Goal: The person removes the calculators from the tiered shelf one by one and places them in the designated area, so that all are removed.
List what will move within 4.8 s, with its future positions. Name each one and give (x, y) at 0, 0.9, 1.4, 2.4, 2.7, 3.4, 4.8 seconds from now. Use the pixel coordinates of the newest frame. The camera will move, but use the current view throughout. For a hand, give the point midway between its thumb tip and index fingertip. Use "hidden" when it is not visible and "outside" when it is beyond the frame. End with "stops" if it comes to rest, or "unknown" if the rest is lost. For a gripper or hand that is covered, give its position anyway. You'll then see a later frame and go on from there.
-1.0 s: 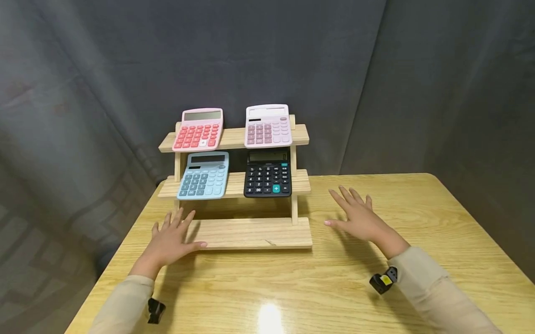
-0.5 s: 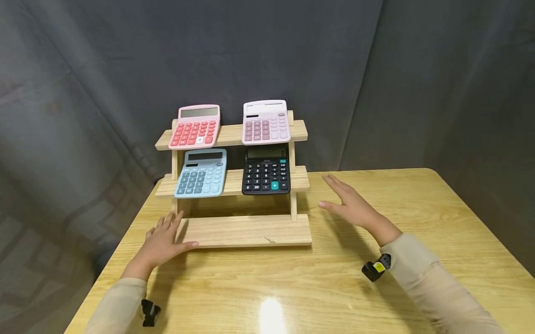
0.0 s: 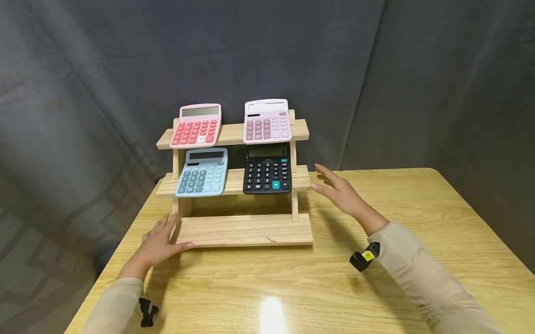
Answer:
pale lilac calculator with mauve keys: (267, 122) (267, 122) (267, 122) (267, 122) (267, 121) (273, 117) (332, 132)
right hand: (318, 173) (301, 148) (300, 137) (290, 130) (291, 131) (300, 130) (362, 149)

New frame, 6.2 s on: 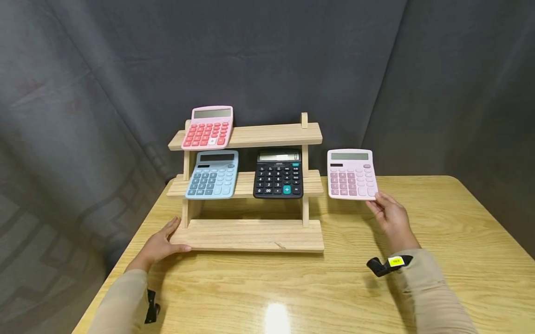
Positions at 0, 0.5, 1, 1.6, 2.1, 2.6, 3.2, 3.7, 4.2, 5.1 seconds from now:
pale lilac calculator with mauve keys: (352, 174) (346, 182) (344, 185) (342, 187) stops
right hand: (382, 193) (374, 197) (371, 201) (369, 199) (369, 199) (369, 201) (373, 199) (374, 183) (361, 170) (316, 157)

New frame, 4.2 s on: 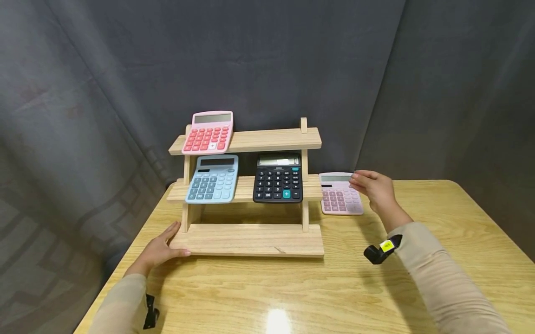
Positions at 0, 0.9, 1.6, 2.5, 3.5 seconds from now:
right hand: (360, 174) (315, 161) (272, 158) (241, 147) (225, 144)

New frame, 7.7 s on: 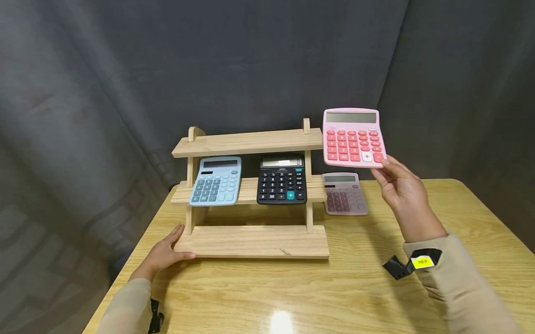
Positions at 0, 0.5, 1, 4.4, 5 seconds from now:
pink calculator with coral keys: (354, 138) (372, 152) (385, 166) (392, 191) (390, 192)
right hand: (389, 155) (409, 170) (427, 182) (424, 206) (424, 209)

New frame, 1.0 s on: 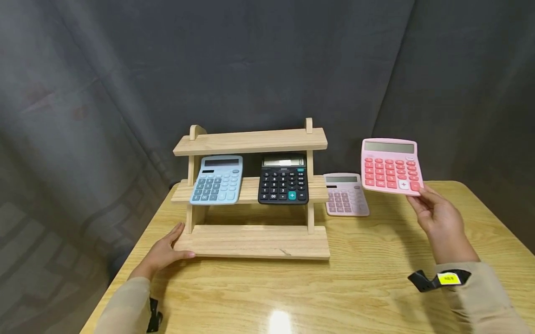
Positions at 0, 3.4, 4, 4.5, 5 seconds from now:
pink calculator with coral keys: (391, 167) (395, 193) stops
right hand: (430, 184) (426, 208) (426, 211) (430, 206) (419, 191)

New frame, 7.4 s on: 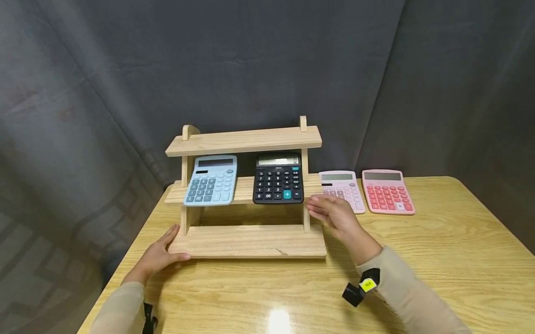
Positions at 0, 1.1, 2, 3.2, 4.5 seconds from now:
black calculator: (278, 179) (278, 179) (279, 180) (288, 187) (342, 195)
right hand: (316, 199) (303, 196) (307, 196) (321, 201) (382, 217)

